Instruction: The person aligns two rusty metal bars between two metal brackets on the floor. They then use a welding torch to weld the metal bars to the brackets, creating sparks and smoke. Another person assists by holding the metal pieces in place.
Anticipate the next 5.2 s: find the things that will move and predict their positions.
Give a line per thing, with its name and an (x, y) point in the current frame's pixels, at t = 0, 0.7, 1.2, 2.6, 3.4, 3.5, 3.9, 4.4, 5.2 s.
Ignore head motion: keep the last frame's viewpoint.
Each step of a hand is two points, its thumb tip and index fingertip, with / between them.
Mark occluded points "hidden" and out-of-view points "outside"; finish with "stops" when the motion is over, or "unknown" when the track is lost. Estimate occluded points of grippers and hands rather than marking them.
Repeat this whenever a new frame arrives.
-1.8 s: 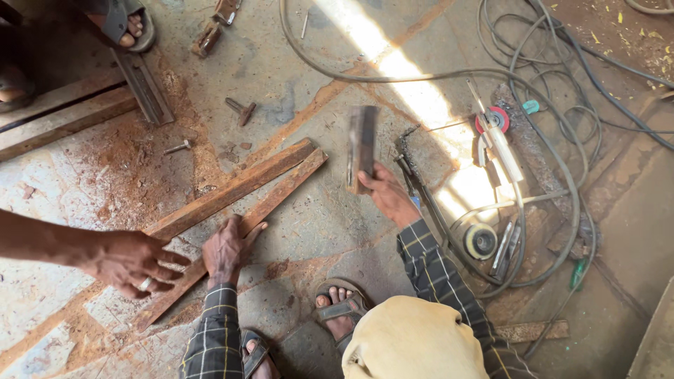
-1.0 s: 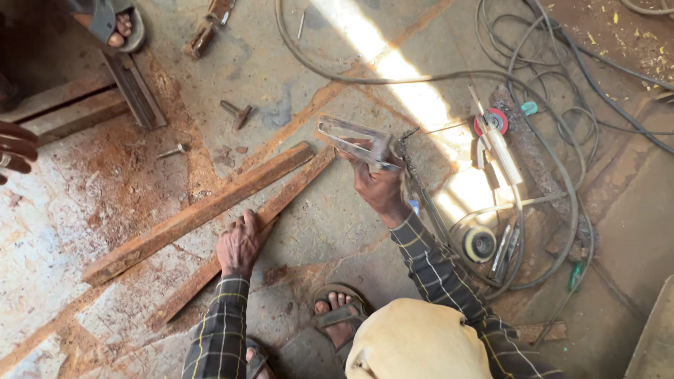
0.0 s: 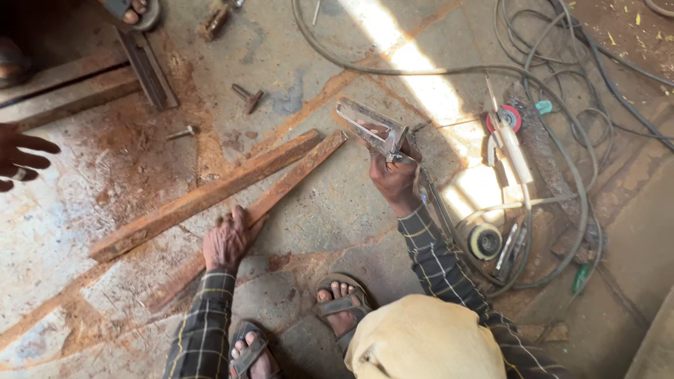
rusty angle iron bar: (249, 219) (244, 215) (247, 225) (247, 225) (251, 215) (254, 225) (241, 232) (210, 256) (233, 249)
slotted metal bracket: (377, 131) (375, 132) (345, 144) (323, 138) (342, 118) (333, 113) (374, 120) (379, 126) (343, 155)
left hand: (266, 219)/(238, 215) (261, 214)/(232, 210) (260, 216)/(236, 204) (263, 220)/(233, 207) (267, 220)/(242, 218) (269, 225)/(243, 220) (244, 232)/(228, 218) (222, 259)/(199, 259) (248, 244)/(240, 234)
right hand: (369, 144)/(368, 136) (368, 145)/(362, 137) (347, 145)/(341, 138) (333, 142)/(321, 131) (357, 136)/(347, 123) (351, 135)/(343, 118) (371, 139)/(376, 131) (376, 151)/(381, 138) (345, 169)/(350, 164)

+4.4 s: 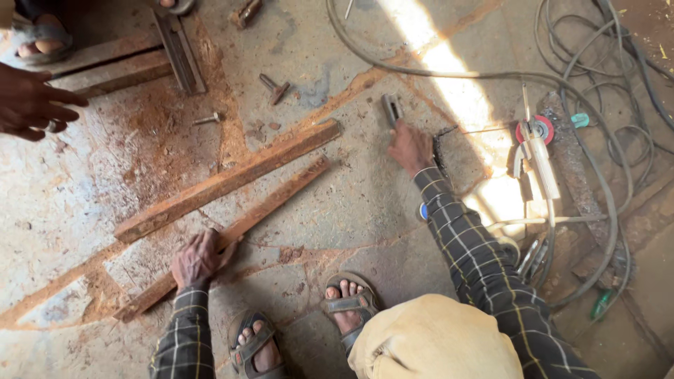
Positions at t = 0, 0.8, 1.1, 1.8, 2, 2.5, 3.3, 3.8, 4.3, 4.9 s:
rusty angle iron bar: (230, 180) (230, 180) (230, 180) (230, 180) (230, 180) (230, 180) (198, 186) (271, 224) (271, 222) (263, 226)
rusty angle iron bar: (223, 238) (245, 232) (239, 228) (246, 207) (249, 201) stops
slotted metal bracket: (396, 118) (358, 145) (357, 147) (356, 141) stops
left hand: (234, 241)/(211, 240) (260, 229)/(253, 218) (240, 217)/(243, 209) (250, 196)/(251, 191) (252, 192)/(254, 188) (257, 185)/(255, 181) (203, 190)/(192, 185) (259, 242)/(263, 233) (272, 235)/(263, 223) (270, 240)/(261, 240)
right hand: (392, 143)/(398, 131) (359, 160)/(365, 154) (365, 169)/(362, 153) (364, 163)/(362, 149) (364, 160)/(362, 148) (368, 155)/(365, 142) (287, 152)/(277, 132) (331, 199)/(322, 196) (329, 208)/(324, 200) (338, 197)/(337, 187)

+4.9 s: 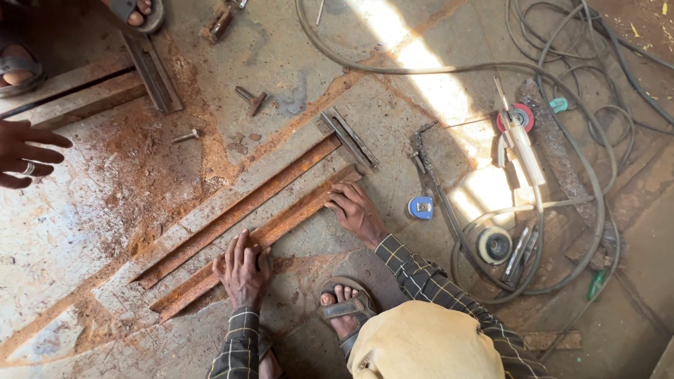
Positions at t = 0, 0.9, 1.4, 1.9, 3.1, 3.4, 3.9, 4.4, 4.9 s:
rusty angle iron bar: (238, 210) (238, 210) (238, 210) (235, 214) (236, 215) (245, 216) (224, 222) (224, 222) (226, 216)
left hand: (265, 252)/(256, 253) (260, 233)/(254, 225) (257, 240)/(254, 224) (254, 237)/(248, 235) (209, 233)/(201, 234) (221, 229)/(220, 220) (245, 263)/(225, 256) (232, 266)/(203, 262) (202, 248)/(185, 244)
right hand: (331, 205)/(330, 195) (341, 188)/(324, 179) (335, 188)/(323, 175) (316, 181)/(305, 170) (307, 165)/(294, 160) (315, 168)/(299, 156) (284, 230)/(276, 208) (281, 225)/(272, 203) (282, 181)/(281, 157)

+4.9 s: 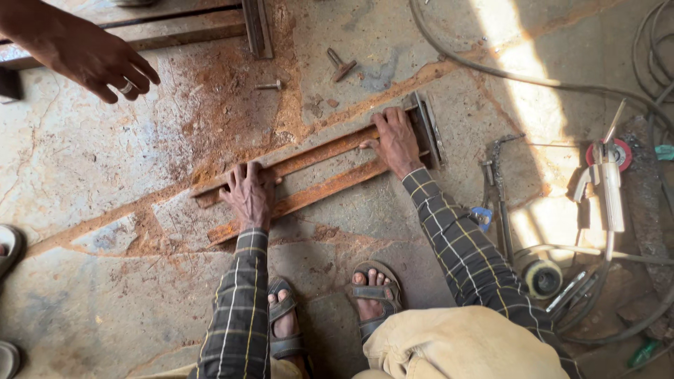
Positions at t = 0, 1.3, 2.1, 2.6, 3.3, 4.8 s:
rusty angle iron bar: (318, 194) (318, 179) (316, 180) (320, 164) stops
slotted metal bracket: (427, 130) (427, 130) (423, 121) (428, 106) stops
slotted metal bracket: (572, 296) (572, 296) (572, 296) (572, 296) (572, 296) (590, 291)
left hand: (271, 177)/(258, 167) (301, 195)/(304, 178) (296, 196)/(297, 181) (205, 42)/(209, 50) (148, 47)/(184, 46) unknown
right hand: (364, 142)/(374, 118) (407, 168)/(400, 150) (426, 150)/(436, 123) (366, 239)/(366, 221) (366, 237)/(361, 227) (565, 283)/(567, 284)

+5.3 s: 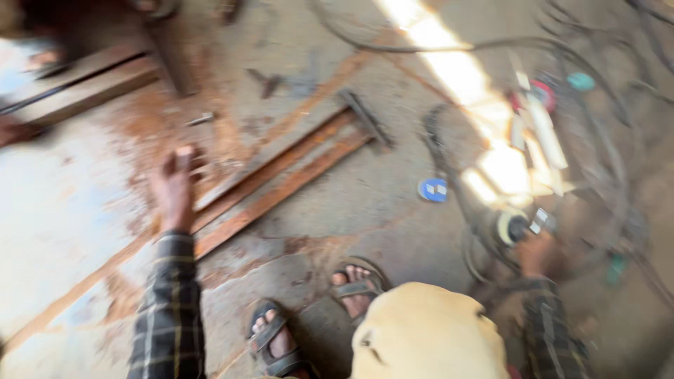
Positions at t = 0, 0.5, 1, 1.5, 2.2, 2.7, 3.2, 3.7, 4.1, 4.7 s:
rusty angle iron bar: (282, 192) (282, 192) (282, 192) (282, 192) (273, 181) (278, 178) (277, 178) (279, 180) (280, 180) (289, 176)
rusty angle iron bar: (269, 171) (269, 171) (269, 171) (269, 171) (248, 169) (249, 168) (244, 170) (242, 174) stops
slotted metal bracket: (541, 223) (352, 196) (142, 299) (147, 337) (159, 262) (156, 264) (160, 264) (161, 264) (161, 264) (166, 258)
left hand: (186, 148)/(189, 147) (186, 165)/(193, 159) (191, 296)/(99, 290) (165, 311)/(131, 307) (180, 266)/(163, 269) (187, 267)/(154, 261) (190, 269)/(156, 261) stops
right hand: (528, 229)/(540, 236) (394, 197)/(375, 189) (195, 264)/(187, 263) (139, 288)/(107, 318) (313, 133)/(298, 115) (312, 136)/(298, 119) (305, 142)/(291, 123) (303, 144)/(288, 126) (299, 143)/(284, 125) (284, 144)/(272, 124)

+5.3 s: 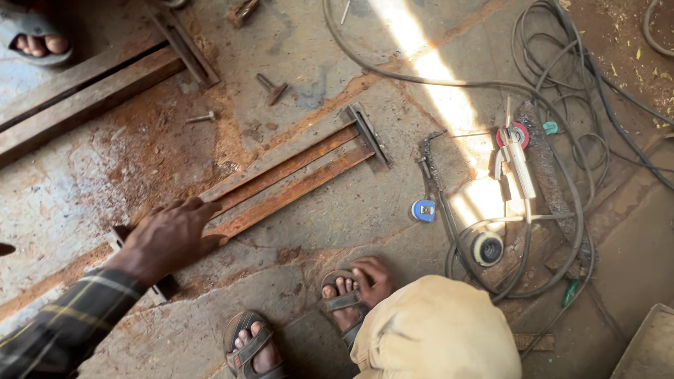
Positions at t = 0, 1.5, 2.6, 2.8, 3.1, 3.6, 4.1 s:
rusty angle iron bar: (279, 202) (263, 201) (260, 205) (260, 205) (258, 211) (254, 210) (251, 211)
steel hex bolt: (424, 167) hidden hidden (419, 155) (342, 146) (326, 153) (324, 155)
left hand: (222, 241)/(217, 204) (237, 225)/(245, 202) (259, 212)/(268, 192) (256, 214)/(270, 192) (258, 214)/(269, 192) (256, 213)/(268, 195) (254, 215)/(263, 204)
right hand: (357, 269)/(354, 263) (348, 173)/(335, 158) (414, 169)/(422, 143) (420, 157)/(422, 141) (346, 150)/(340, 143) (334, 154)/(327, 146) (337, 150)/(331, 148)

